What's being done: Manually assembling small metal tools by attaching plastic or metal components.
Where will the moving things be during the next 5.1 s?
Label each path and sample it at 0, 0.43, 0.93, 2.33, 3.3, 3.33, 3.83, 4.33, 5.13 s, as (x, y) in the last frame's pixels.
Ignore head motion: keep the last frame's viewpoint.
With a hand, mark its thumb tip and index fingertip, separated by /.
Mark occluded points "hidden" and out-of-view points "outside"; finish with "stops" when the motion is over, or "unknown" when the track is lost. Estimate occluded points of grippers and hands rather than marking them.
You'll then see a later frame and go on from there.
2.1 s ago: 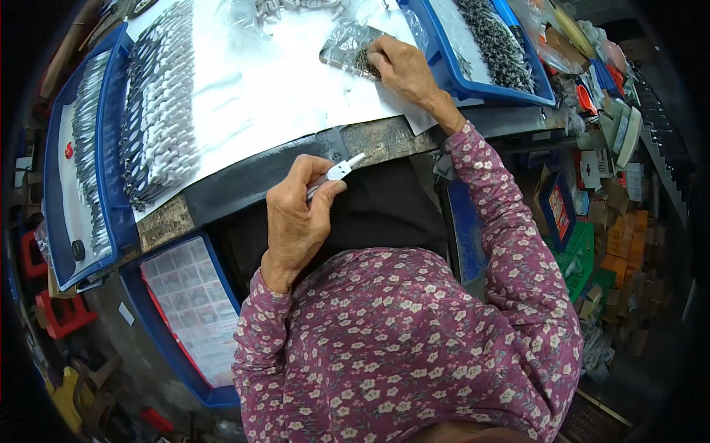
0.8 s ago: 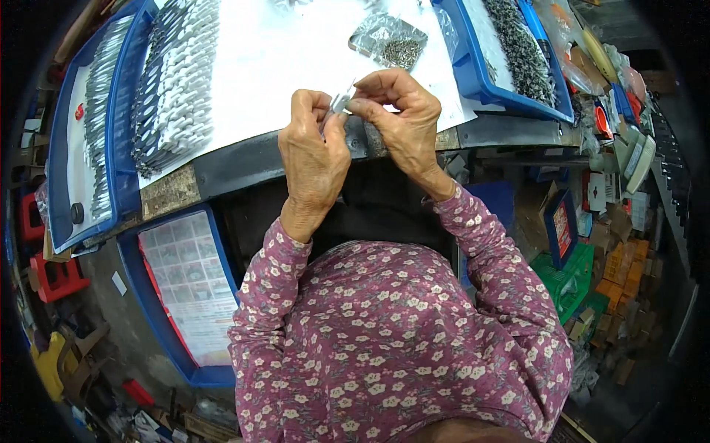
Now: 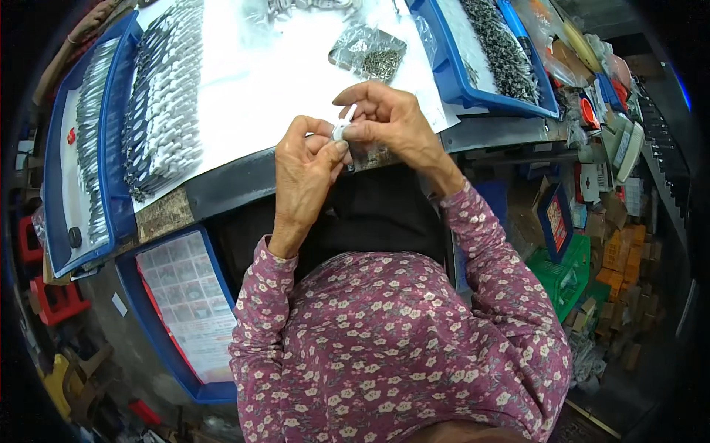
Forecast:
drawing compass with white head: (339, 132) (333, 132) (334, 130) (321, 120) (336, 107) (337, 107) (338, 114) (321, 129) (243, 156)
left hand: (343, 142)/(335, 135) (333, 141)/(327, 134) (340, 135)/(329, 129) (323, 128)/(316, 124) (340, 108)/(331, 106) (341, 108)/(332, 105) (341, 95)/(337, 103) (315, 106)/(321, 118) (247, 157)/(245, 149)
right hand: (353, 121)/(346, 98) (372, 64)/(374, 58) (384, 61)/(383, 61) (337, 114)/(340, 110) (351, 94)/(352, 90) (353, 92)/(353, 89) (385, 56)/(387, 55) (337, 96)/(331, 103) (272, 148)/(239, 145)

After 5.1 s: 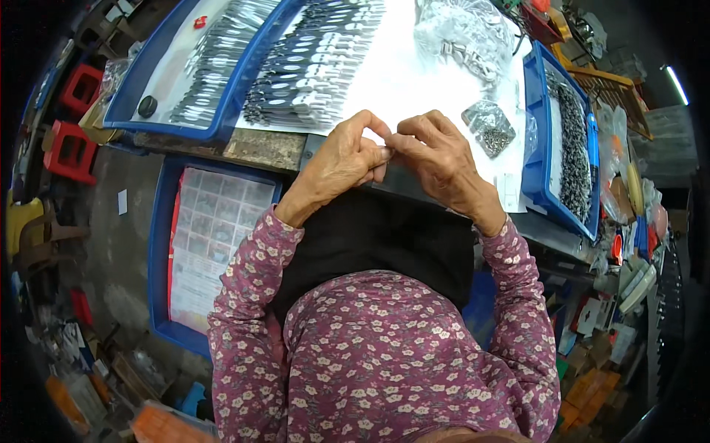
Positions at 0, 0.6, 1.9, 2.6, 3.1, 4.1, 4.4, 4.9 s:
drawing compass with white head: (383, 147) (323, 94) (373, 1) outside hidden hidden hidden hidden
left hand: (389, 151)/(387, 143) (258, 125)/(261, 120) (203, 84)/(202, 81) (221, 97)/(219, 84) (224, 97)/(231, 81) (196, 82)/(202, 68) (184, 73)/(193, 56) (224, 52)/(241, 20)
right hand: (405, 156)/(390, 137) (331, 97)/(335, 90) (376, 4)/(383, 2) (361, 3)/outside (391, 9)/(390, 4) (547, 144)/(546, 144) (543, 149)/(543, 147) (535, 150)/(543, 154)

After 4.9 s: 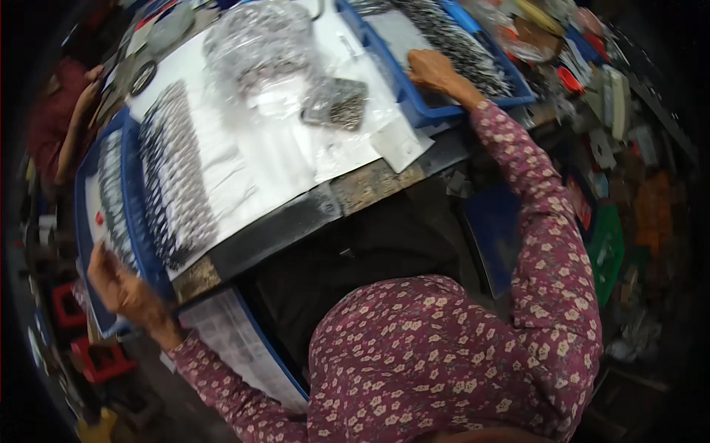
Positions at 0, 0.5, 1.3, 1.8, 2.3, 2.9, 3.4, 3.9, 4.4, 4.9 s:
pointed metal compass leg: hidden (200, 223) (280, 259) (326, 273) (316, 255) (326, 261) (332, 261) (327, 256) (320, 255) (300, 198)
metal compass leg with lead clamp: hidden hidden (327, 250) (311, 203) (306, 215) (329, 250) (333, 255) (332, 256) (324, 256) (304, 196)
left hand: (114, 263)/(102, 240) (202, 228)/(202, 218) (254, 239)/(252, 226) (316, 264)/(324, 266) (307, 229)/(296, 227) (301, 228)/(303, 225) (307, 229)/(308, 231) (310, 230)/(312, 234) (319, 230)/(324, 228) (304, 204)/(304, 209)
right hand: (410, 72)/(420, 68) (423, 49)/(431, 46) (294, 205)/(280, 209) (304, 193)/(296, 202) (298, 214)/(305, 217) (314, 242)/(300, 214) (316, 244)/(304, 217) (318, 232)/(302, 219) (316, 221)/(314, 221) (280, 123)/(286, 128)

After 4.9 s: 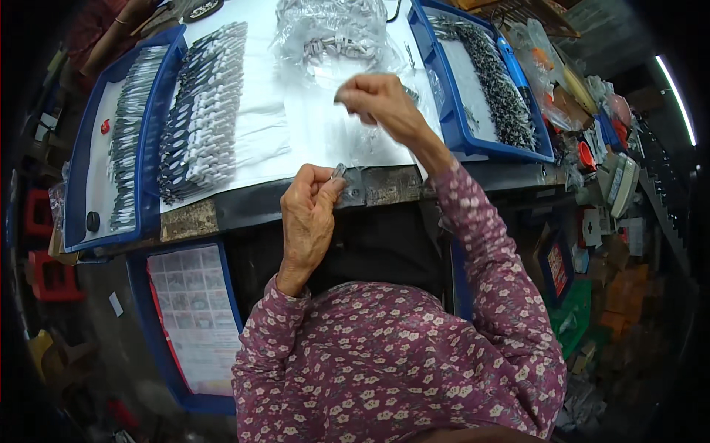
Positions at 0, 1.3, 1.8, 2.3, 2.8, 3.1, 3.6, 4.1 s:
pointed metal compass leg: (336, 173) (327, 182) stops
metal compass leg with lead clamp: (341, 173) (332, 182) stops
left hand: (338, 180)/(335, 184) (326, 188)/(325, 190) stops
right hand: (341, 98)/(341, 105) (339, 36)/(342, 36) (353, 36)/(345, 32) (343, 34)/(336, 34) (333, 49)/(330, 45) (334, 62)/(324, 54) (341, 73)/(327, 54) (341, 48)/(331, 39)

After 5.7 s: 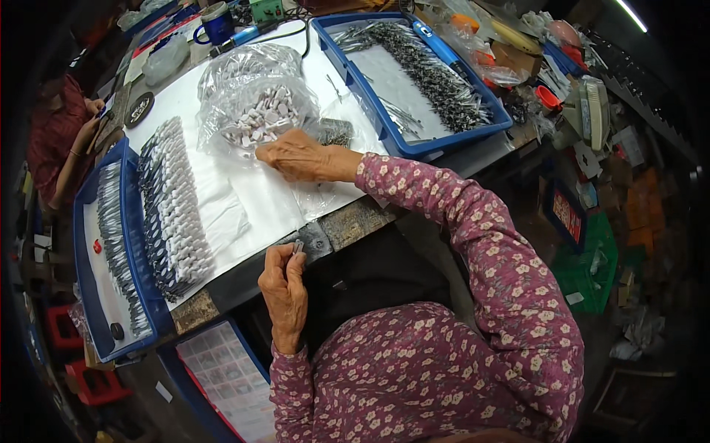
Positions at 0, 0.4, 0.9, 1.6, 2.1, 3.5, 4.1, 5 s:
pointed metal compass leg: (296, 247) (290, 251) (286, 250) (276, 249) (287, 249) hidden hidden hidden
metal compass leg with lead clamp: (301, 247) (294, 251) (290, 251) (280, 249) (290, 249) hidden hidden hidden
white plastic compass head: hidden hidden hidden (289, 219) (300, 230) (363, 327) (373, 334) (373, 328)
clear plastic bag of white heads: (257, 102) (245, 171) stops
left hand: (297, 253)/(296, 253) (293, 256)/(292, 258) (286, 256)/(286, 257) (278, 255)/(275, 255) (288, 255)/(283, 253) (361, 336)/(354, 329) (367, 342)/(363, 332) (368, 337)/(361, 334)
right hand: (278, 157)/(278, 156) (272, 159)/(268, 155) (265, 172)/(269, 168) (296, 218)/(288, 209) (312, 228)/(301, 224) (370, 331)/(364, 323) (379, 339)/(379, 330) (377, 333)/(371, 324)

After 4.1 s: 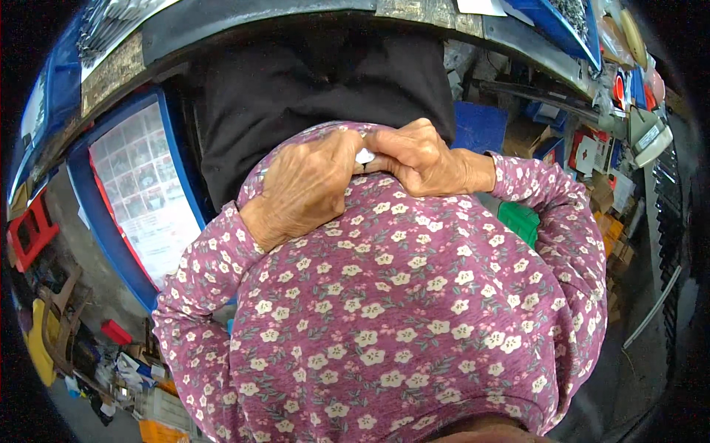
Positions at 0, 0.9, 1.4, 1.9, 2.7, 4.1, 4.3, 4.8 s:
white plastic compass head: (364, 156) (365, 148) (371, 125) (360, 86) (347, 37) outside stops
left hand: (350, 164)/(353, 147) (351, 159)/(346, 149) (347, 136)/(347, 128) (345, 96)/(343, 84) (336, 49)/(332, 42) outside stops
right hand: (369, 167)/(376, 154) (369, 157)/(364, 141) (371, 133)/(364, 121) outside outside outside outside outside

